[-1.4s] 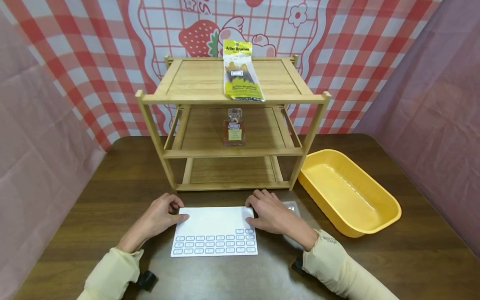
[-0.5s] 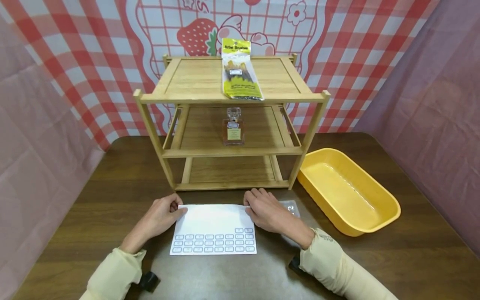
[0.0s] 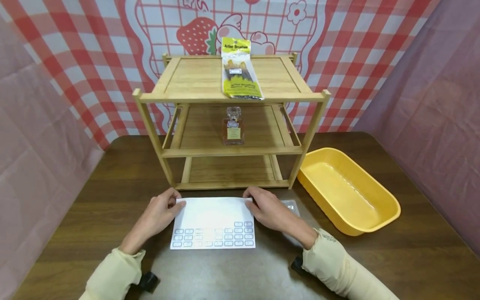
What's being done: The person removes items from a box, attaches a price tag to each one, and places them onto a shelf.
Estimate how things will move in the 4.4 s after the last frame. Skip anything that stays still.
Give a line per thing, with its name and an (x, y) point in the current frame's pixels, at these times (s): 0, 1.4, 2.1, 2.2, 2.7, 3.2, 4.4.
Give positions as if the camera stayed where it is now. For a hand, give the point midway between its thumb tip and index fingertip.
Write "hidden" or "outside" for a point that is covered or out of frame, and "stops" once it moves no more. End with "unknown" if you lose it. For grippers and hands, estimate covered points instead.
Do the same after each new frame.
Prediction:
white sheet of price labels: (214, 223) (217, 215) (219, 213) (218, 213) (220, 212) (216, 212) (211, 215)
small blue-bordered price tag: (239, 224) (241, 218) (242, 217) (241, 218) (240, 217) (234, 217) (230, 213)
left hand: (187, 201) (190, 190) (198, 188) (199, 189) (209, 192) (231, 195) (234, 193)
right hand: (248, 200) (254, 193) (254, 189) (254, 189) (252, 188) (246, 188) (248, 189)

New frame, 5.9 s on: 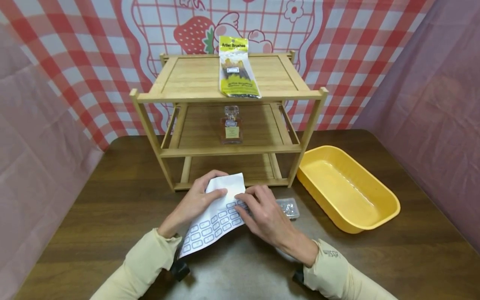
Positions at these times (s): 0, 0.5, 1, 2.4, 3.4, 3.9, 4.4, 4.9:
white sheet of price labels: (214, 212) (215, 214) (214, 214) (213, 216) (215, 217) (215, 217) (215, 222) (218, 224)
left hand: (232, 184) (233, 186) (235, 186) (237, 189) (237, 192) (237, 192) (240, 200) (236, 204)

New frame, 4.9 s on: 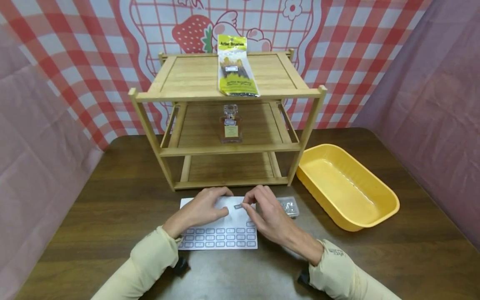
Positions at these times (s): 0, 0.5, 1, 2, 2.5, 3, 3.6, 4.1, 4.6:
small blue-bordered price tag: (239, 206) (240, 205) (242, 203) (245, 199) (246, 200) (250, 200) (257, 200) (264, 201) (274, 203)
left hand: (236, 203) (232, 208) (232, 208) (245, 197) (247, 197) (251, 198) (258, 197) (265, 199) (275, 201)
right hand: (248, 204) (249, 202) (252, 201) (255, 196) (257, 196) (260, 198) (268, 197) (274, 199) (284, 201)

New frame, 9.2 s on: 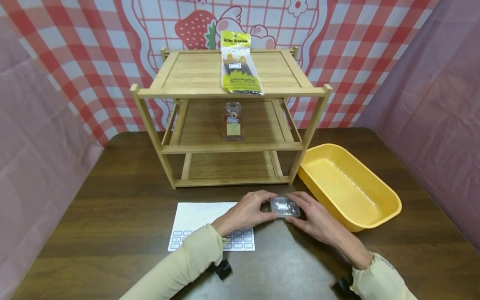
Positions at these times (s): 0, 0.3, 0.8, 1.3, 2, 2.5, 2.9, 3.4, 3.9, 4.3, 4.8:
small blue-bordered price tag: (283, 206) (283, 206) (279, 205) (271, 202) (262, 195) (259, 192) (258, 187) (256, 183) (255, 178) (254, 175) (251, 172)
small clear plastic box of metal pieces: (285, 207) (285, 207) (282, 206) (274, 203) (267, 195) (263, 192) (262, 188) (259, 183) (258, 179) (256, 176) (254, 173)
left hand: (282, 205) (282, 205) (278, 203) (270, 200) (252, 188) (223, 169) (202, 159) (175, 150) (158, 143) (157, 140) (163, 142)
right hand: (290, 205) (290, 206) (287, 205) (280, 202) (273, 194) (269, 191) (267, 188) (265, 182) (264, 179) (262, 175) (260, 173)

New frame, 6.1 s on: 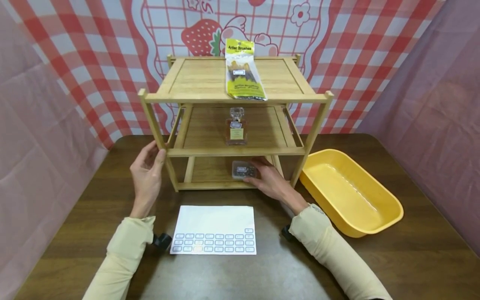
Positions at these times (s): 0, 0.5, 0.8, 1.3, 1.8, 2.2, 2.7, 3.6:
small blue-bordered price tag: (241, 169) (237, 169) (236, 169) (235, 169) stops
small clear plastic box of metal pieces: (245, 171) (241, 170) (240, 170) (238, 170) stops

